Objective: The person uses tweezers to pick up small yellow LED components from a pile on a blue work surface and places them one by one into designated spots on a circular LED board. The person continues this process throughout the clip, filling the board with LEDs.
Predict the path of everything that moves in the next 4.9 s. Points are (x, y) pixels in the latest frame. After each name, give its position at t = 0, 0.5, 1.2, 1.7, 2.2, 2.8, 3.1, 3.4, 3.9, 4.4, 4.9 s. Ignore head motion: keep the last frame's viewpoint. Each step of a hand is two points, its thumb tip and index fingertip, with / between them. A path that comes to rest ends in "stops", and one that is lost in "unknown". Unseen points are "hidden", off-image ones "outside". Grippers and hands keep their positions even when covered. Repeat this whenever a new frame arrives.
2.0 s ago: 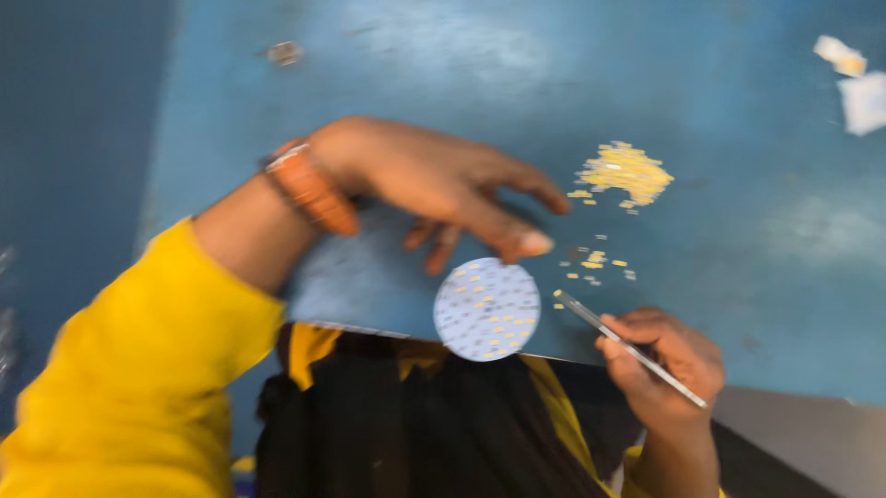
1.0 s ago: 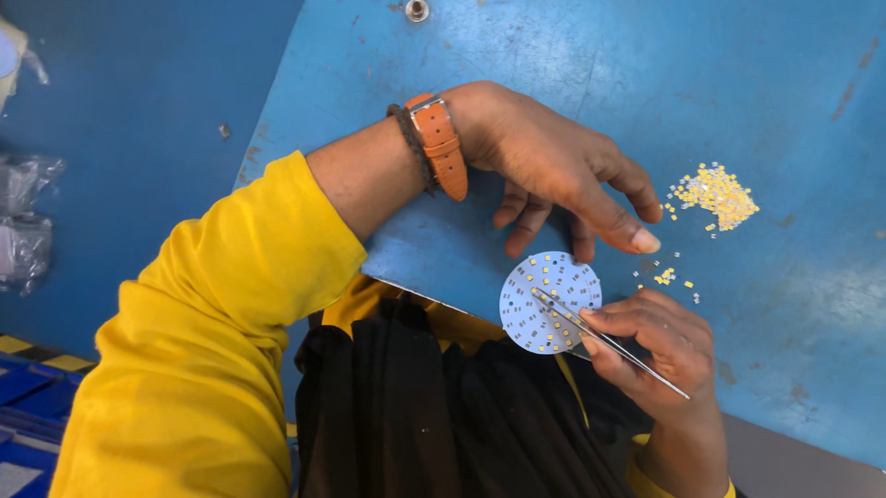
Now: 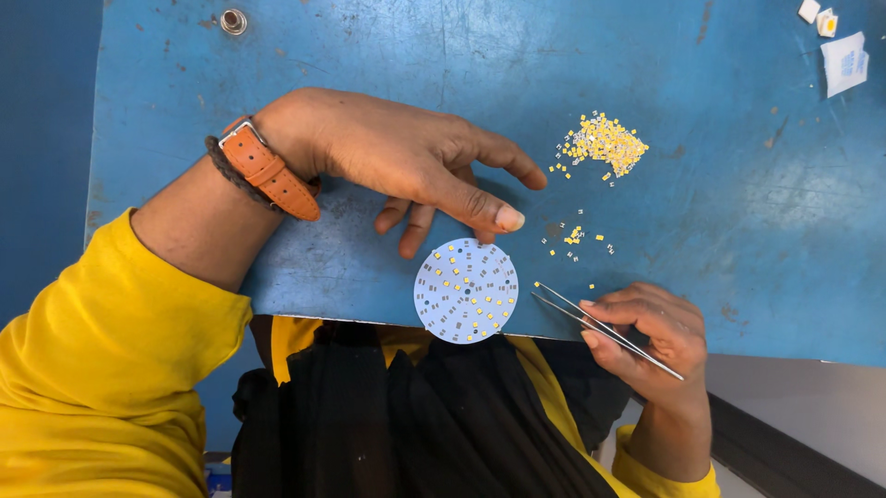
metal tweezers: (609, 333) (612, 330) (605, 331) (571, 338) (552, 326) (618, 337) (660, 321) (653, 321) (654, 317) (579, 337) (566, 351)
small yellow LED chip: (537, 284) (537, 284) (515, 298) (476, 315) (455, 308) hidden hidden hidden hidden hidden hidden
small yellow LED chip: (591, 286) (591, 286) (591, 286) (591, 286) (591, 286) (591, 286) (591, 286) (591, 286) (582, 267) (483, 314) (476, 317)
left hand: (509, 232)/(542, 184) (512, 233)/(540, 176) (512, 229)/(532, 177) (515, 252)/(536, 197) (531, 235)/(533, 225) (532, 212)/(535, 208) (540, 208)/(539, 204) (531, 211)/(543, 210) (521, 227)/(540, 211) (518, 235)/(534, 213) (519, 239)/(530, 209)
right hand: (582, 330)/(594, 309) (583, 329)/(594, 304) (579, 326)/(584, 306) (544, 337)/(552, 315) (529, 330)/(530, 305) (596, 335)/(603, 316) (633, 310)/(644, 295) (623, 312)/(636, 294) (628, 308)/(638, 294) (549, 338)/(556, 318) (532, 349)/(545, 328)

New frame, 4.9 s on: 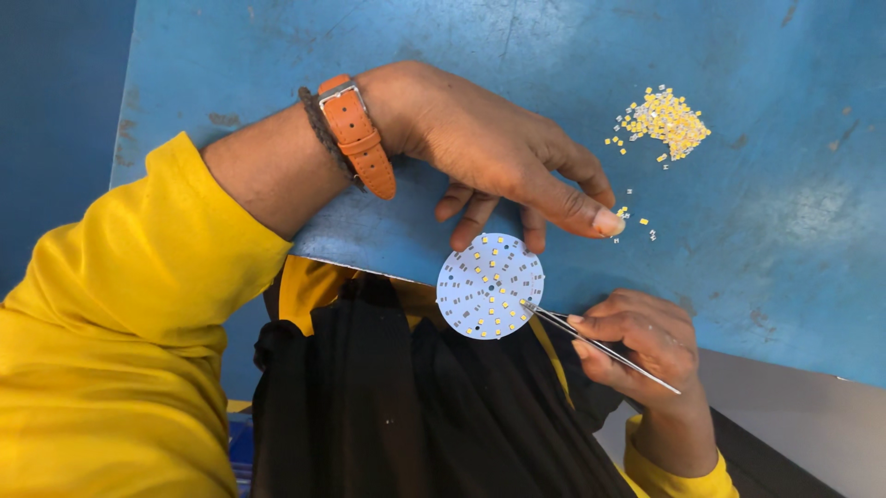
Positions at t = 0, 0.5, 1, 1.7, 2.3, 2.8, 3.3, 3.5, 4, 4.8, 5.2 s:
metal tweezers: (604, 349) (667, 300) (646, 313) (640, 324) (544, 328) (515, 330) (625, 338) (623, 337) (625, 335) (546, 330) (642, 320)
small yellow LED chip: hidden hidden hidden (572, 257) (481, 257) (469, 252) hidden hidden hidden hidden hidden
small yellow LED chip: hidden hidden (573, 263) (573, 263) (573, 263) (573, 263) (573, 263) (573, 263) (579, 261) (471, 274) hidden
left hand: (600, 232)/(591, 200) (603, 236)/(601, 206) (603, 240)/(588, 205) (607, 237)/(601, 207) (611, 230)/(597, 230) (607, 233)/(596, 224) (601, 236)/(596, 209) (602, 236)/(591, 208) (598, 235)/(595, 206) (593, 237)/(588, 217) (600, 235)/(591, 206)
right hand: (569, 342)/(584, 323) (653, 276)/(670, 266) (618, 298)/(634, 283) (616, 300)/(626, 297) (518, 310)/(535, 301) (491, 312)/(509, 303) (602, 320)/(620, 314) (600, 319)/(619, 310) (606, 313)/(621, 310) (519, 321)/(534, 305) (619, 303)/(634, 293)

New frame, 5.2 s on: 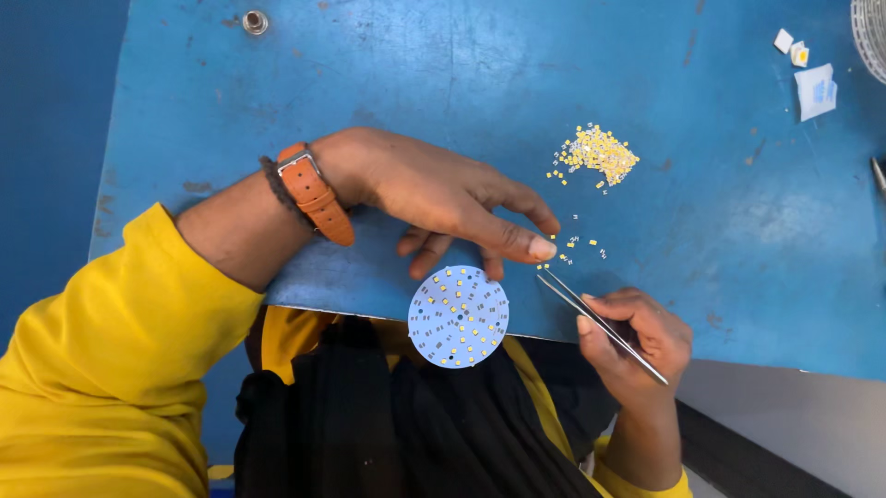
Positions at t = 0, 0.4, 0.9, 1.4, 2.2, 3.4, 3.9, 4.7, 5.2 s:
metal tweezers: (604, 328) (593, 327) (599, 322) (593, 321) (490, 344) (587, 344) (604, 331) (563, 354) (607, 344)
small yellow LED chip: (539, 267) (539, 267) (533, 266) (528, 265) (418, 291) hidden hidden hidden hidden
small yellow LED chip: (547, 266) (547, 266) (547, 266) (547, 266) (547, 266) (547, 266) (547, 266) (481, 322) hidden
left hand: (539, 256)/(540, 226) (541, 259)/(540, 230) (534, 262)/(537, 230) (533, 261)/(540, 229) (535, 253)/(541, 246) (523, 265)/(529, 230) (536, 270)/(534, 232) stops
right hand: (580, 314)/(594, 303) (567, 314)/(581, 299) (573, 308)/(587, 292) (571, 307)/(580, 296) (463, 333)/(480, 321) (564, 324)/(579, 316) (580, 319)/(595, 308) (532, 355)/(543, 334) (582, 340)/(588, 319)

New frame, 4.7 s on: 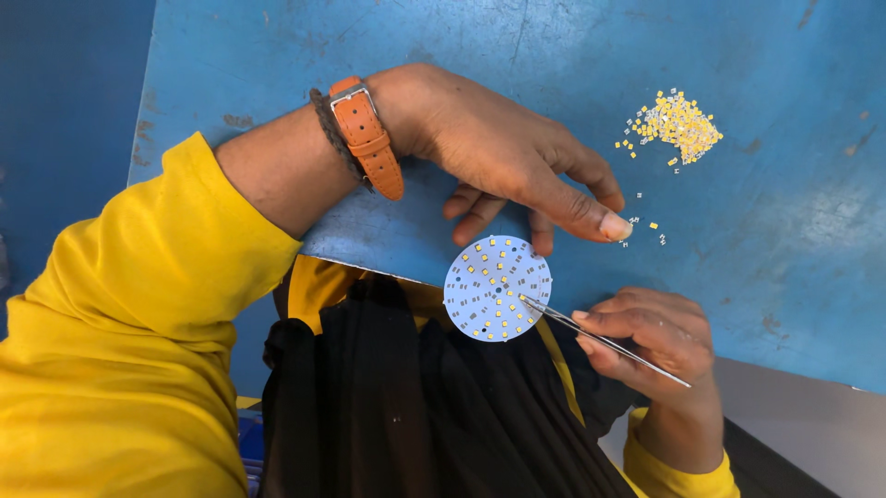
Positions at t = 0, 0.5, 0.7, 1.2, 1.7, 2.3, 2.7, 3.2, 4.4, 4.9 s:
metal tweezers: (606, 342) (655, 337) (688, 317) (672, 320) (673, 321) (630, 361) (631, 358) (660, 298) (640, 329) (642, 326)
small yellow LED chip: hidden (641, 226) (632, 242) (624, 250) (624, 250) (555, 310) hidden hidden hidden hidden
small yellow LED chip: (611, 222) (611, 222) (611, 222) (611, 222) (611, 222) (611, 222) (611, 222) (611, 222) (555, 298) hidden
right hand: (572, 339)/(587, 318) (627, 330)/(638, 308) (665, 294)/(675, 284) (644, 307)/(661, 286) (645, 313)/(661, 287) (601, 347)/(614, 334) (600, 351)/(614, 332) (633, 282)/(648, 269) (612, 328)/(615, 308) (616, 330)/(621, 305)

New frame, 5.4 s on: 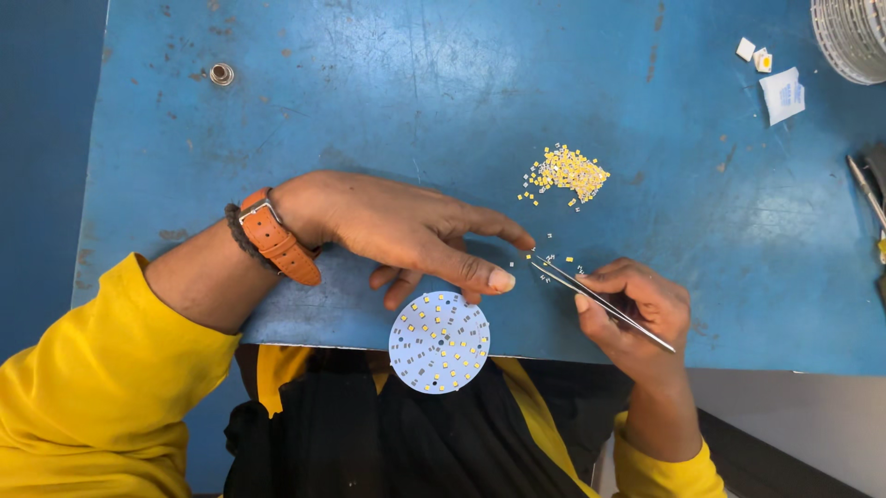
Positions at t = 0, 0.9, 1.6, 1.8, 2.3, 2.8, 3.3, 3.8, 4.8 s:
metal tweezers: (604, 304) (568, 345) (569, 342) (565, 345) (566, 342) (635, 312) (629, 299) (624, 305) (501, 343)
small yellow LED chip: (529, 256) (480, 334) (479, 334) (479, 334) (480, 334) hidden hidden hidden hidden
small yellow LED chip: (569, 259) (569, 259) (569, 259) (569, 259) (569, 259) (569, 259) (559, 254) (549, 260) (406, 331)
left hand: (504, 288)/(521, 247) (497, 283)/(519, 236) (498, 288)/(513, 233) (494, 284)/(510, 230) (493, 287)/(511, 233) (494, 275)/(520, 237) (491, 281)/(518, 238) (483, 277)/(509, 235) (493, 274)/(512, 243)
right hand: (577, 292)/(589, 281) (543, 348)/(541, 329) (545, 347)/(543, 326) (542, 350)/(538, 330) (542, 350)/(539, 332) (608, 300)/(613, 289) (605, 288)/(613, 276) (597, 290)/(605, 282) (474, 350)/(479, 325)

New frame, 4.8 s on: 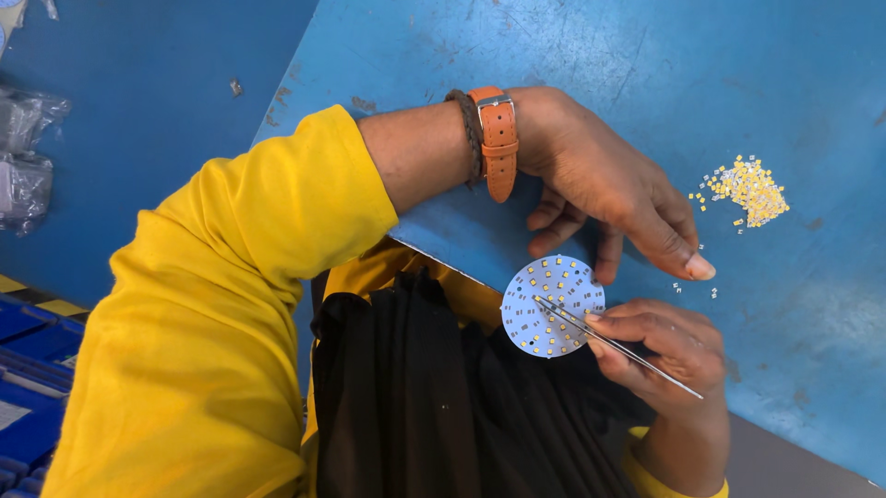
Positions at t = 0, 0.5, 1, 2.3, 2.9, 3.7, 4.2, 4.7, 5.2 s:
metal tweezers: (619, 347) (725, 346) (746, 360) (638, 345) (728, 376) (721, 358) (719, 356) (720, 353) (629, 349)
small yellow LED chip: hidden hidden (741, 284) (546, 311) hidden hidden hidden hidden hidden
small yellow LED chip: hidden hidden hidden hidden hidden (687, 286) (687, 286) (678, 288) (539, 304)
left hand: (700, 278)/(674, 257) (673, 274)/(663, 237) (685, 286)/(675, 257) (695, 279)/(666, 256) (674, 278)/(660, 244) (682, 286)/(662, 248) (683, 286)/(663, 248) (685, 284)/(666, 246) (729, 260)/(678, 251)
right hand: (588, 343)/(600, 321) (693, 324)/(708, 311) (723, 343)/(738, 336) (610, 347)/(610, 323) (704, 355)/(708, 347) (692, 343)/(710, 326) (695, 343)/(710, 327) (693, 342)/(709, 324) (591, 334)/(613, 323)

